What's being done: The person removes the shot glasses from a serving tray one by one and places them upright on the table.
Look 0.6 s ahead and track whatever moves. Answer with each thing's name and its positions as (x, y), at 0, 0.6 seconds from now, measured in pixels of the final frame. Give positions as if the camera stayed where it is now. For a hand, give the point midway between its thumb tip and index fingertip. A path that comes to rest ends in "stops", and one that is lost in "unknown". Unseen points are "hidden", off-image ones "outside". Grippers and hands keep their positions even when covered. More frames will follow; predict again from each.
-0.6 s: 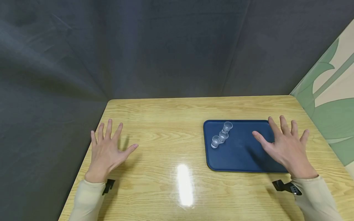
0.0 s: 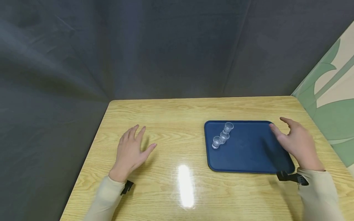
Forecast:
left hand: (154, 136) (193, 138)

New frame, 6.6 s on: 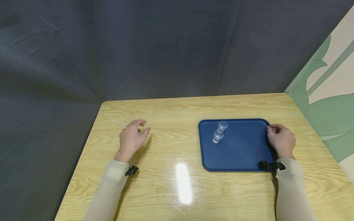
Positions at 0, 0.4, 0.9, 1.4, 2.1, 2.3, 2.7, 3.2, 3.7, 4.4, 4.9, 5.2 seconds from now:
clear shot glass: (218, 137) (218, 137) (218, 137) (218, 137) (219, 136) (219, 136) (219, 136) (218, 135) (215, 135) (203, 134) (188, 133) (172, 133)
left hand: (152, 125) (173, 128) (201, 134) (216, 133) (224, 135) (225, 134) (226, 135) (224, 135) (221, 134) (209, 133) (193, 131) (177, 131)

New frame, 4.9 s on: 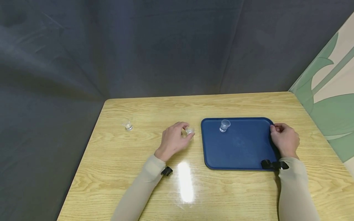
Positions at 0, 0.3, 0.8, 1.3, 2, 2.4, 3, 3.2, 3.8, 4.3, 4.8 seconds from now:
clear shot glass: (190, 131) (174, 132) (147, 131) (130, 131) stops
left hand: (196, 129) (179, 129) (151, 127) (133, 127) (130, 128) (130, 128) (140, 124) (149, 123) (182, 127) (206, 128) (224, 127)

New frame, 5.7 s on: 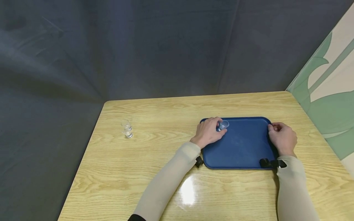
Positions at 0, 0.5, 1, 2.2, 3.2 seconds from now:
clear shot glass: (223, 125) (223, 125) (221, 125) (182, 130) (126, 138)
left hand: (229, 125) (230, 124) (227, 125) (189, 128) (130, 136)

